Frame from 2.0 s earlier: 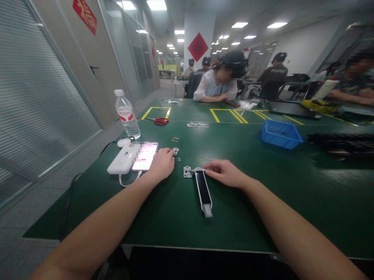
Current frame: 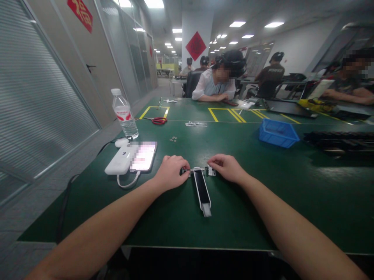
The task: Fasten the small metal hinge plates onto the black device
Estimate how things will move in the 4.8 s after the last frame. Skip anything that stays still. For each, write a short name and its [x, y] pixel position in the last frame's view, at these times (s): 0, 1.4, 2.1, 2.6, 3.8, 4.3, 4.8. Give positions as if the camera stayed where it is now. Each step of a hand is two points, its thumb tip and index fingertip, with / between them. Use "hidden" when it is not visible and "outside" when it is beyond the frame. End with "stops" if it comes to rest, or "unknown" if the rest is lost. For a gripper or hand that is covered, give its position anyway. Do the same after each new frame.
left hand: [188, 172]/[188, 171] [189, 172]/[189, 171] [189, 172]/[189, 170] [176, 162]/[181, 159] [176, 164]/[178, 165] [183, 167]/[184, 167] [188, 172]/[189, 172]
right hand: [209, 164]/[208, 166] [207, 167]/[205, 167] [206, 170]/[204, 170] [206, 169]/[204, 170] [207, 172]/[207, 172] stops

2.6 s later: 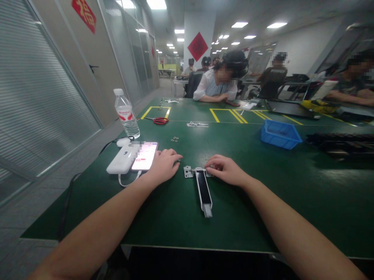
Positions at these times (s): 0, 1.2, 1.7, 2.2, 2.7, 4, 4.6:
left hand: [177, 162]/[182, 159] [177, 164]/[179, 165] [184, 167]/[185, 167] [189, 172]/[190, 172] stops

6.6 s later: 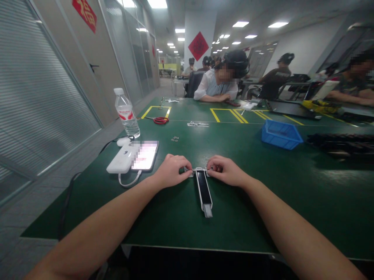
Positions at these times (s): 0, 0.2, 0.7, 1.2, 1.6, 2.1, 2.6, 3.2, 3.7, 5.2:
left hand: [190, 172]/[190, 171] [190, 171]/[190, 171] [190, 171]/[190, 171] [190, 170]/[190, 171] [190, 171]/[190, 171] [191, 172]/[190, 171] [191, 171]/[191, 171] [191, 172]/[190, 171] [190, 171]/[190, 171] [178, 162]/[180, 163]

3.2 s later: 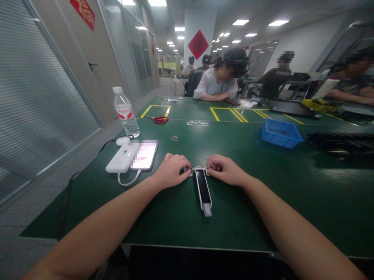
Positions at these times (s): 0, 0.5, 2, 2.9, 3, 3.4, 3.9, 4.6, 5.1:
left hand: [190, 171]/[190, 170] [190, 170]/[190, 170] [177, 161]/[179, 162] [199, 170]/[196, 161] [200, 170]/[196, 162] [196, 168]/[197, 164] [190, 171]/[193, 170] stops
right hand: [209, 172]/[208, 172] [208, 171]/[208, 172] [209, 172]/[208, 172] [201, 173]/[197, 169] [200, 173]/[198, 171] [204, 170]/[200, 170] [211, 171]/[207, 171] stops

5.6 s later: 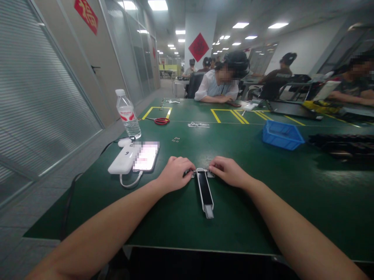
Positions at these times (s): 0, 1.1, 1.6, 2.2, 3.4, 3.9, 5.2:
right hand: [209, 168]/[211, 172] [210, 169]/[210, 171] [210, 165]/[209, 168] [210, 171]/[211, 172] [210, 173]/[210, 172] [210, 171]/[209, 173] [205, 172]/[202, 170]

